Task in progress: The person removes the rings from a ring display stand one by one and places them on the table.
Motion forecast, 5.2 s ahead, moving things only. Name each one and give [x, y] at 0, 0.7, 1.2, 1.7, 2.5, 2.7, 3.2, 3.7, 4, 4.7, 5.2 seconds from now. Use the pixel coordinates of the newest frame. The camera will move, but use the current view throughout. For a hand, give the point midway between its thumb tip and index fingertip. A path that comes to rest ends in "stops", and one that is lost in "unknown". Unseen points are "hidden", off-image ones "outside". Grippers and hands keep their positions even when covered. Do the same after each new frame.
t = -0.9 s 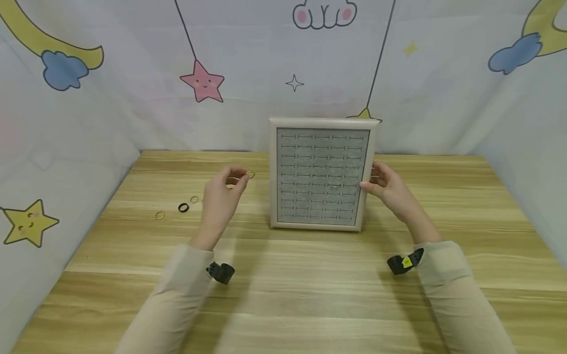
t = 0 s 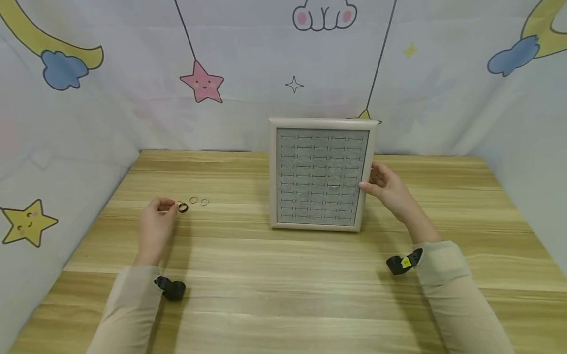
gold ring: [191, 202] [180, 218] stops
silver ring: [333, 187] [333, 187] [333, 187] [333, 187] [333, 187] [333, 187] [333, 187] [333, 188] [333, 188] [333, 189] [301, 185]
left hand: [174, 203] [174, 215] [174, 212] [193, 190] [271, 176] [289, 181] [320, 190] [328, 189] [330, 190] [328, 193] [297, 185]

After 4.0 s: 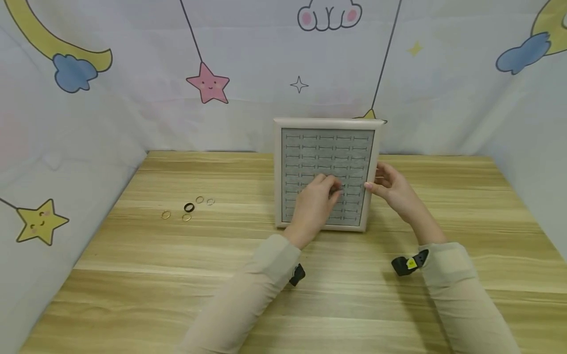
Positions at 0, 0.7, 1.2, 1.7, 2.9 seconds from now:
silver ring: [338, 188] [338, 189] [306, 185] [254, 183] hidden
left hand: [335, 191] [333, 193] [302, 185] [251, 185] [200, 210]

